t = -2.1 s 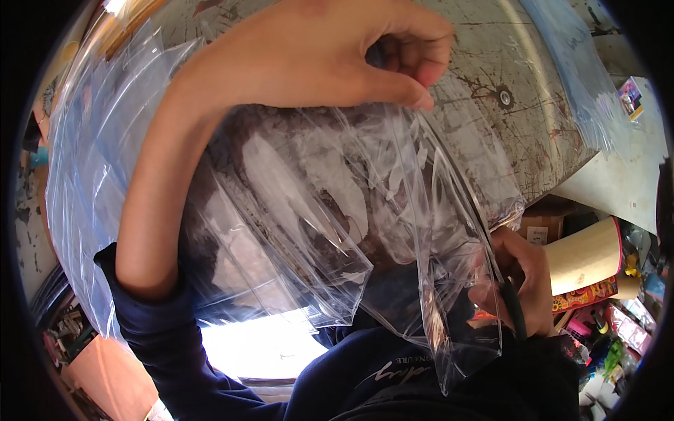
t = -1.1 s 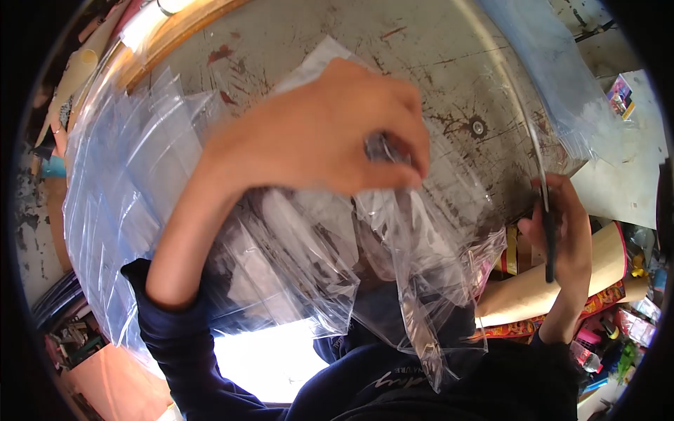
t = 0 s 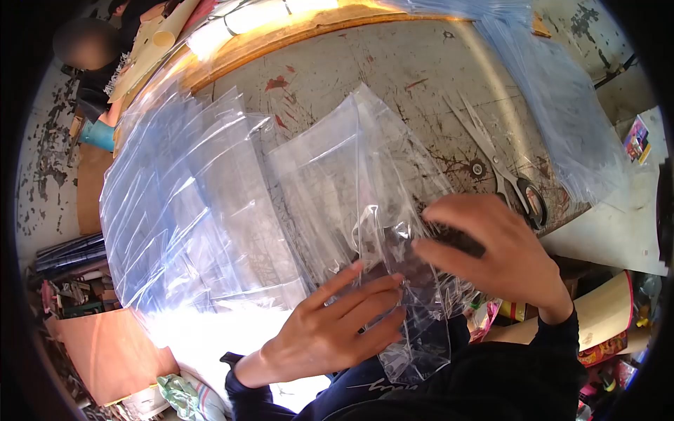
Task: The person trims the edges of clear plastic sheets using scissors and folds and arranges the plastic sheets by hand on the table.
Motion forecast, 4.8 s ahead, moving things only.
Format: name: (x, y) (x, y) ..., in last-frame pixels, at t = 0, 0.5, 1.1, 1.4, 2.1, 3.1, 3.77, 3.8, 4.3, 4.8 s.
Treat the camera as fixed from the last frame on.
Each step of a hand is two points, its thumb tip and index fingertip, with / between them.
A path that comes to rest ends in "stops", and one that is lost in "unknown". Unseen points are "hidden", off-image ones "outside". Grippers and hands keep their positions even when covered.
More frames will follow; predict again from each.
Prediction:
clear plastic sheet: (371, 216) (369, 217) (370, 207) (367, 199) (372, 198) (367, 195) stops
left hand: (394, 340)/(391, 319) (410, 296)/(431, 279) (410, 272)/(426, 266) (412, 276)/(431, 272) (409, 270)/(435, 246) (409, 271)/(434, 239) (415, 267)/(429, 242) (416, 266)/(429, 243) (416, 264)/(434, 242) (414, 265)/(433, 238)
right hand: (450, 249)/(440, 234) (445, 257)/(432, 243) (441, 248)/(432, 233) (438, 194)/(423, 177) (453, 159)/(454, 149) (430, 187)/(425, 171) (426, 211)/(425, 208) (425, 211)/(426, 209) (429, 203)/(430, 193) (425, 147)/(433, 143)

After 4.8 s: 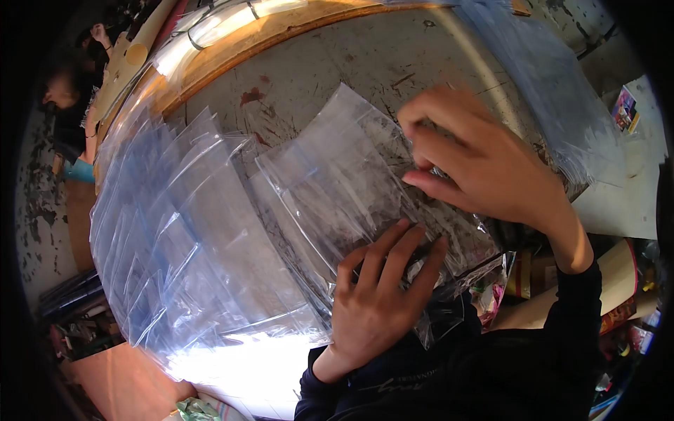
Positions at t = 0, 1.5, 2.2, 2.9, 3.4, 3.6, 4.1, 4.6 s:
clear plastic sheet: (366, 205) (369, 205) (364, 200) (366, 197) (363, 196) stops
left hand: (420, 273)/(438, 244) (422, 266)/(421, 225) stops
right hand: (422, 151)/(432, 148) (427, 211)/(406, 194) (417, 217)/(396, 206) (416, 184)/(405, 172) (414, 210)/(402, 196) (409, 206)/(407, 192) (418, 171)/(399, 159) (412, 203)/(390, 197)

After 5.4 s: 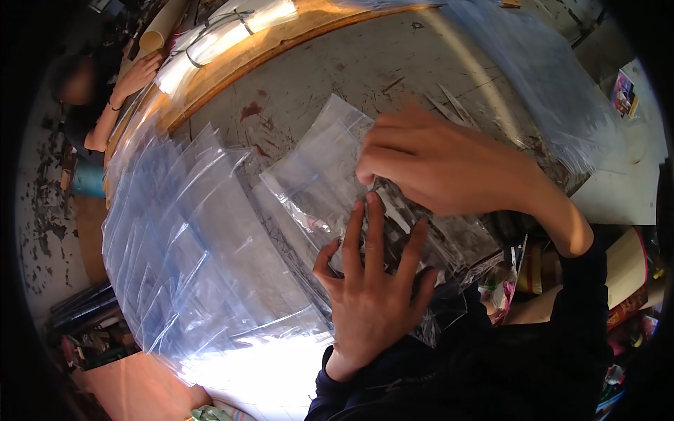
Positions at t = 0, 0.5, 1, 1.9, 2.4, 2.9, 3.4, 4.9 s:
clear plastic sheet: (360, 196) (359, 196) (362, 194) (357, 201) (379, 214) (394, 239) (408, 249) (405, 237)
left hand: (426, 268)/(419, 226) (428, 268)/(420, 225) (427, 271)/(419, 230) (423, 269)/(410, 254) (404, 267)/(434, 247) (400, 274)/(416, 280) (274, 328)/(275, 309) (405, 369)/(403, 366)
right hand: (395, 181)/(378, 171) (403, 203)/(389, 194) (394, 144)/(389, 137) (416, 229)/(414, 219) (520, 260)/(520, 242) (497, 269)/(505, 256) (544, 241)/(545, 230) (550, 248)/(538, 247)

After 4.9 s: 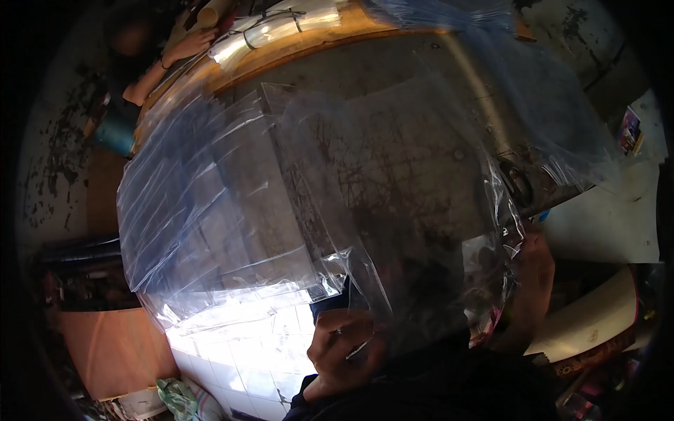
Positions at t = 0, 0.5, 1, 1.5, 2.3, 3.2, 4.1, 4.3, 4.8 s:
clear plastic sheet: (395, 205) (399, 203) (396, 191) (397, 182) (438, 190) (593, 105) (551, 102) (551, 105) (538, 96)
left hand: (376, 336)/(374, 326) (340, 312)/(329, 319) (334, 301)/(325, 310) (338, 279)/(321, 260) (314, 267)/(314, 252) (530, 221)/(538, 183) (571, 215)/(562, 163) (428, 252)/(407, 188) (307, 265)/(276, 236)
right hand: (529, 242)/(518, 242) (529, 235)/(525, 235) (335, 242)/(319, 176) (339, 206)/(322, 152) (399, 357)/(383, 288) (640, 150)/(635, 111) (616, 165)/(622, 158) (628, 177)/(634, 165) (546, 180)/(542, 180)

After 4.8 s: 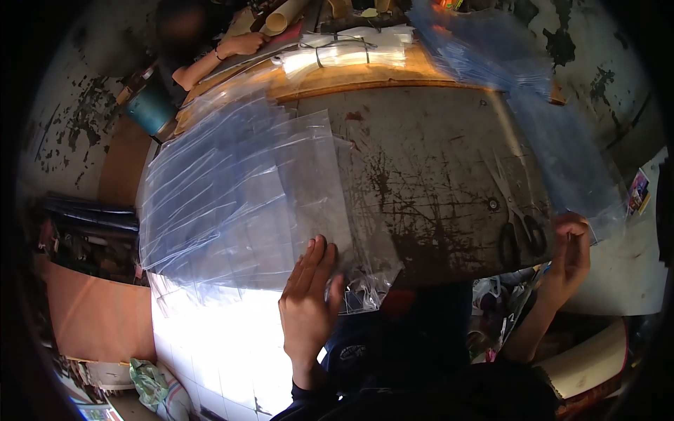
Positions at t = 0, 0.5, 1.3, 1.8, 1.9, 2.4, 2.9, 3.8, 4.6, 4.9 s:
clear plastic sheet: (311, 205) (349, 190) (403, 201) (441, 217) (440, 230) (435, 227) (457, 213) (463, 213) (464, 209) (464, 208)
left hand: (352, 279)/(329, 247) (460, 285)/(436, 244) (223, 264)/(220, 229) (258, 284)/(262, 242) (299, 304)/(289, 268) (383, 317)/(370, 293) (437, 324)/(432, 298) (441, 314)/(418, 292) (434, 316)/(430, 290) (438, 312)/(432, 288)
right hand: (560, 230)/(557, 230) (431, 272)/(423, 233) (533, 183)/(525, 157) (508, 112)/(497, 98) (506, 114)/(500, 92) (408, 322)/(413, 279) (438, 301)/(433, 274) (447, 297)/(450, 267) (447, 302)/(449, 275) (439, 310)/(445, 271)

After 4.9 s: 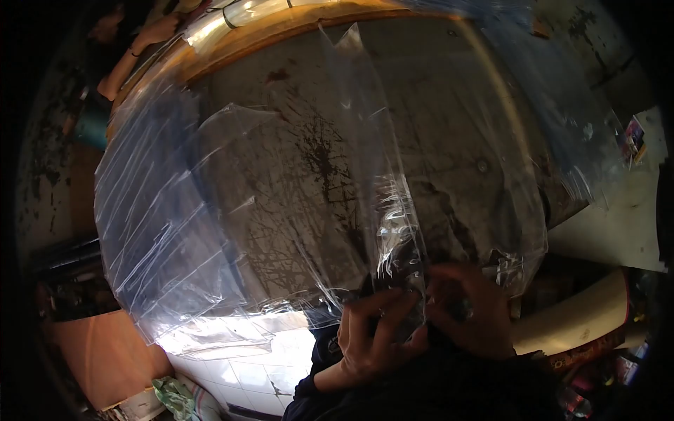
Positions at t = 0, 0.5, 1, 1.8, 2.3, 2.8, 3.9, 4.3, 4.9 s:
black-handled scissors: (505, 168) (505, 168) (505, 168) (505, 168) (505, 168) (505, 168) (551, 177) (454, 321) (423, 305)
clear plastic sheet: (442, 171) (440, 174) (441, 175) (329, 218) (362, 196) (352, 195) (371, 190) (375, 198) (378, 198)
left hand: (422, 317)/(410, 294) (419, 329)/(404, 301) (420, 329)/(410, 301) (352, 406)/(346, 391) (374, 319)/(382, 326) (387, 308)/(390, 319) (374, 328)/(386, 313) (388, 329)/(403, 306) (409, 324)/(411, 303)
right hand: (423, 314)/(426, 267) (431, 306)/(429, 272) (428, 304)/(428, 272) (353, 394)/(313, 361) (399, 323)/(387, 316) (402, 314)/(391, 308) (562, 221)/(567, 181) (440, 381)/(434, 333) (414, 386)/(417, 340)

